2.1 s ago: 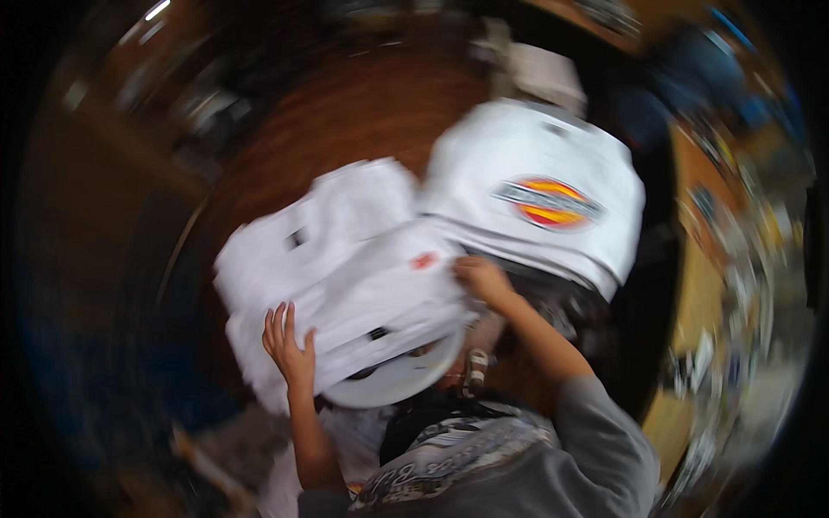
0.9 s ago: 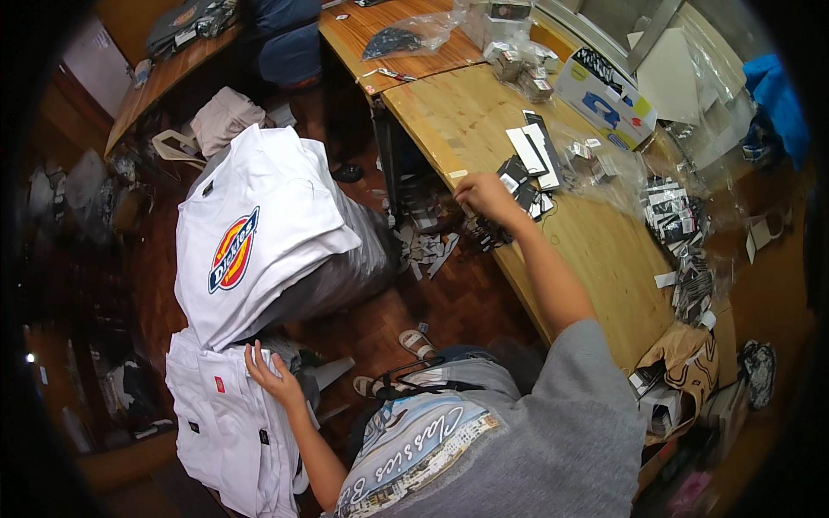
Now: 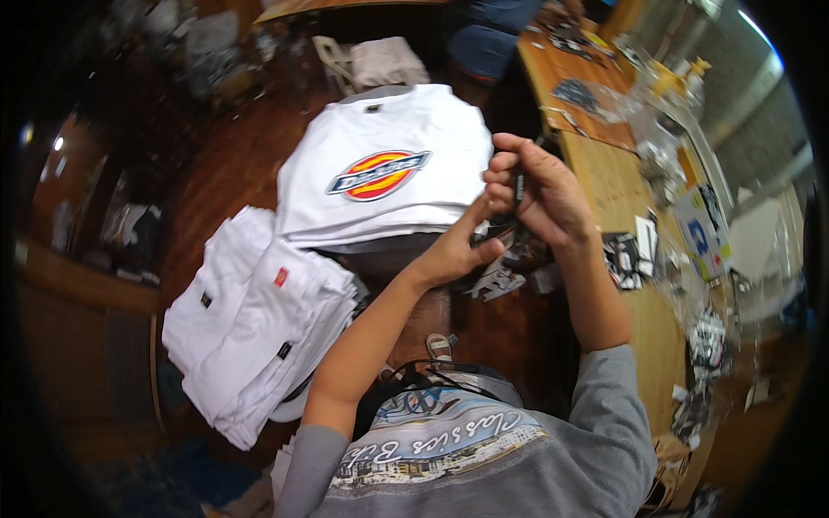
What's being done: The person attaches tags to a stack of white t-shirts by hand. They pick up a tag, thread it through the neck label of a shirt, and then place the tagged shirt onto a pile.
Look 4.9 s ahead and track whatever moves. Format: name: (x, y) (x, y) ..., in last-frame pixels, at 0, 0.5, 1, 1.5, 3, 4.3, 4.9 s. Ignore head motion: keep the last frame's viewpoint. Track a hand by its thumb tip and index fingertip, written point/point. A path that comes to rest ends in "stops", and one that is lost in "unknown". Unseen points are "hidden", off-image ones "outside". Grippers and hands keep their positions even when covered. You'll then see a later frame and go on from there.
black hang tag with string: (516, 201) (319, 297) (316, 319) (317, 323) (306, 319) (292, 322) (288, 324)
white t-shirt: (216, 295) (216, 295) (216, 295) (216, 311) (207, 310) stops
left hand: (494, 240)/(503, 201) (230, 269)/(287, 254) (215, 307)/(212, 303) (214, 305)/(210, 305) (224, 315)/(226, 315) (223, 305)/(224, 306) (223, 306)/(223, 307)
right hand: (533, 141)/(496, 138) (266, 139)/(254, 149) (223, 277)/(226, 276) (216, 287)/(219, 286) (240, 307)/(240, 301) (230, 304)/(229, 302) (230, 304)/(229, 300)

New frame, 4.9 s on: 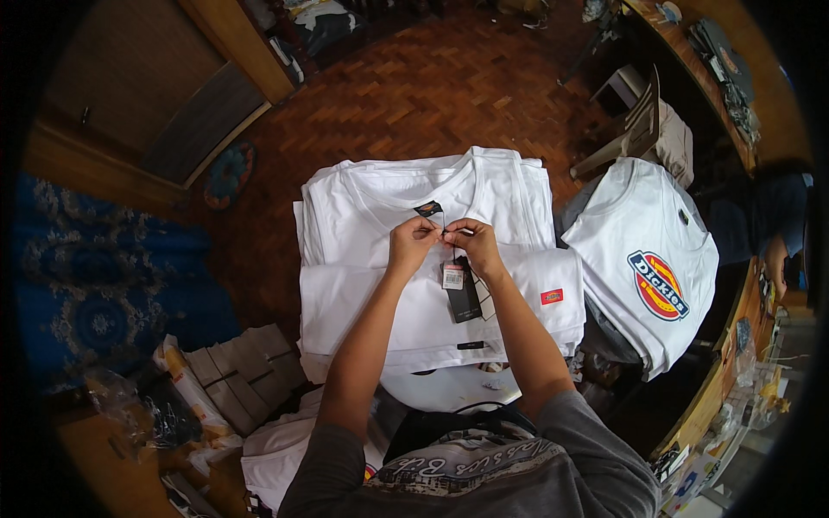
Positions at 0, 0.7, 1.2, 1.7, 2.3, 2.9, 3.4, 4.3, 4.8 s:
black hang tag with string: hidden hidden hidden hidden hidden hidden hidden (679, 457) (709, 459)
white t-shirt: (427, 227) (427, 227) (427, 227) (427, 227) (421, 227) (442, 302) (468, 298) (428, 296) (428, 296)
left hand: (437, 229)/(435, 230) (435, 228)/(434, 228) (436, 231)/(434, 233) (432, 231)/(431, 237) (313, 202)/(308, 190) (287, 333)/(289, 330) (482, 302)/(487, 275) (563, 339)/(571, 321) (665, 404)/(675, 390)
right hand: (447, 235)/(448, 230) (446, 234)/(446, 230) (443, 237)/(443, 232) (438, 235)/(435, 234) (535, 177)/(537, 166) (576, 310)/(576, 305) (577, 338)/(578, 329) (674, 467)/(675, 466) (736, 454)/(737, 451)

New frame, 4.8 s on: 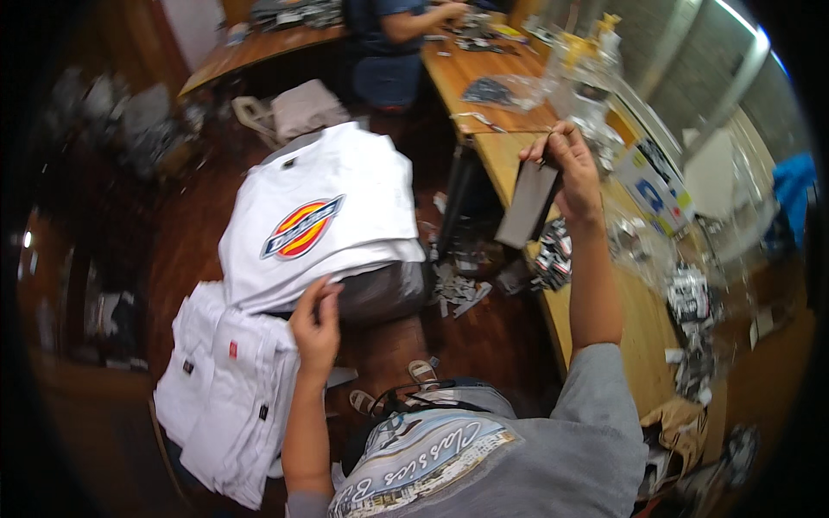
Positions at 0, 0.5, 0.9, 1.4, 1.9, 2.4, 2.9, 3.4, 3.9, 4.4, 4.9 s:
black hang tag with string: (527, 203) (224, 351) (193, 400) (191, 403) (220, 397) (267, 399) (258, 399) stops
white t-shirt: (194, 360) (194, 360) (194, 360) (194, 360) (194, 360) (194, 360) (203, 377) stops
left hand: (326, 300)/(320, 281) (199, 334)/(202, 304) (161, 381)/(169, 355) (170, 389)/(171, 367) (194, 386)/(193, 369) (234, 385)/(224, 383) (197, 361)/(202, 364) stops
right hand: (553, 137)/(550, 134) (199, 313)/(195, 306) (196, 352)/(183, 336) (220, 382)/(238, 400) (212, 361)/(213, 374) (209, 338)/(214, 336) (204, 346)/(204, 345) (194, 356)/(195, 355) (195, 351)/(197, 351) (196, 354)/(196, 352) (201, 361)/(201, 359)

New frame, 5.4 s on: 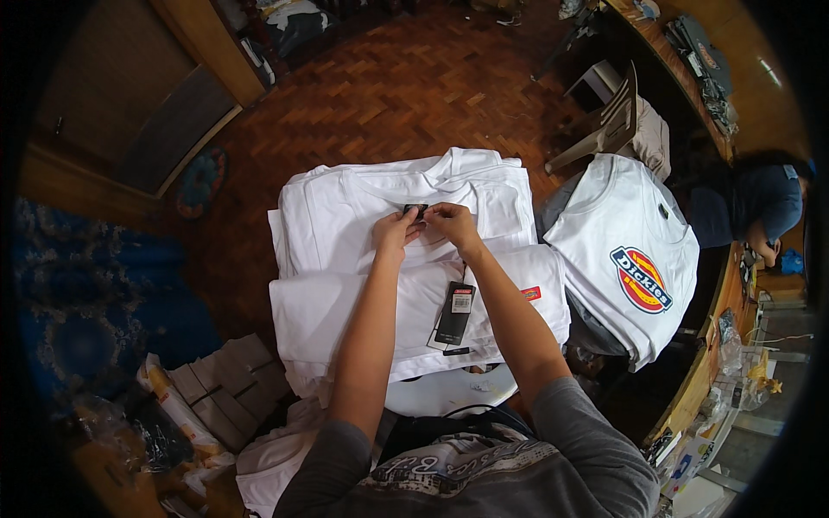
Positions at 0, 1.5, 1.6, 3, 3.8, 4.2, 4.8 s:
left hand: (414, 208)/(417, 213) (413, 211)/(409, 211) (413, 215)/(409, 215) (395, 243)/(388, 244) (428, 240)/(426, 243) stops
right hand: (427, 214)/(428, 215) (419, 216)/(417, 217) (419, 215)/(417, 216) (454, 239)/(457, 236) (436, 254)/(434, 248) stops

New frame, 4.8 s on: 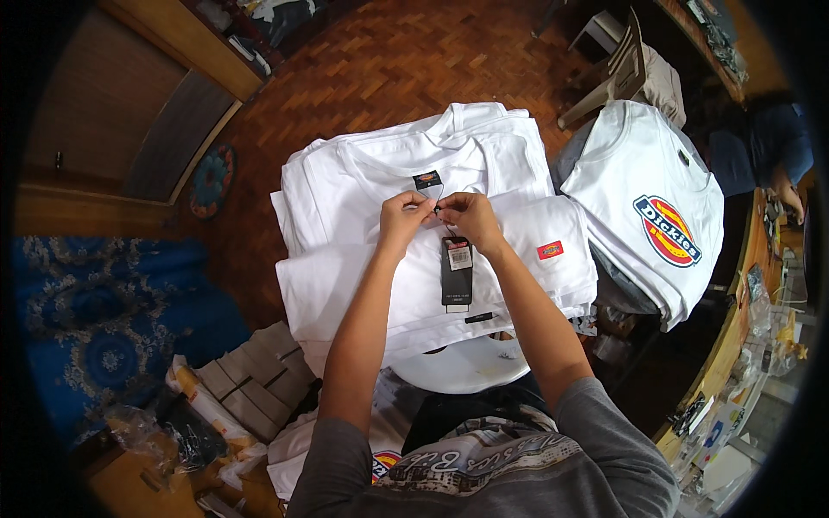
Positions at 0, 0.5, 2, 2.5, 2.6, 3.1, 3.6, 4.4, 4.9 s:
black hang tag with string: hidden hidden hidden hidden hidden hidden (674, 418) (728, 454) (692, 426)
white t-shirt: (421, 192) (421, 192) (442, 227) (445, 270) (462, 264) (444, 265) stops
left hand: (432, 201)/(431, 207) (432, 212)/(434, 215) (255, 280)/(252, 276) (492, 267)/(496, 236) (483, 255)/(482, 226) (552, 300)/(548, 282) (581, 335)/(586, 321) (694, 412)/(718, 390) (715, 400)/(731, 379)
right hand: (442, 213)/(440, 207) (446, 221)/(442, 216) (616, 189)/(609, 181) (569, 265)/(569, 261) (601, 302)/(599, 293) (678, 447)/(679, 444) (674, 431)/(672, 432) (747, 452)/(748, 445) (750, 369)/(754, 356)

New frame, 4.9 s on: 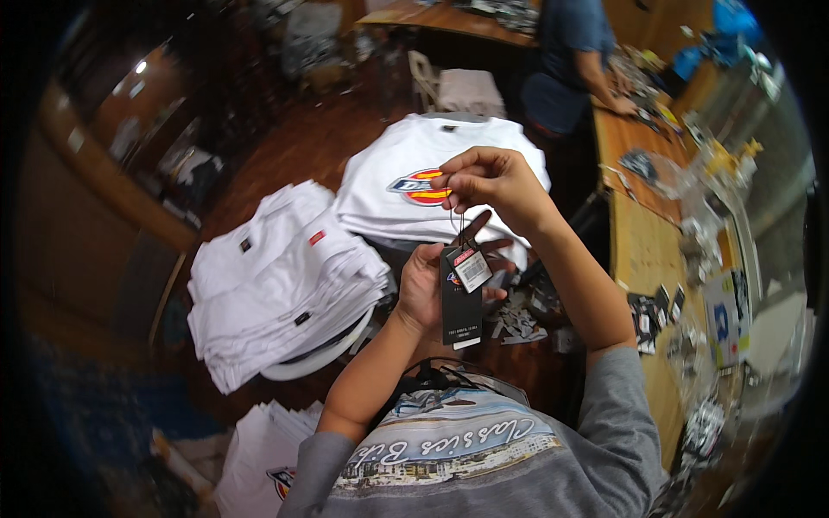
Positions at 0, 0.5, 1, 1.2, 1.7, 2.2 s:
black hang tag with string: (462, 294) (310, 294) (274, 291) (277, 283) (267, 274) (273, 284)
left hand: (439, 243)/(490, 218) (296, 269)/(311, 245) (255, 265)/(257, 268) (255, 254)/(254, 250) stops
right hand: (455, 182)/(445, 170) (297, 194)/(298, 199) (279, 226)/(282, 230) (278, 230)/(279, 230) (261, 237)/(262, 236) (259, 251)/(259, 249)

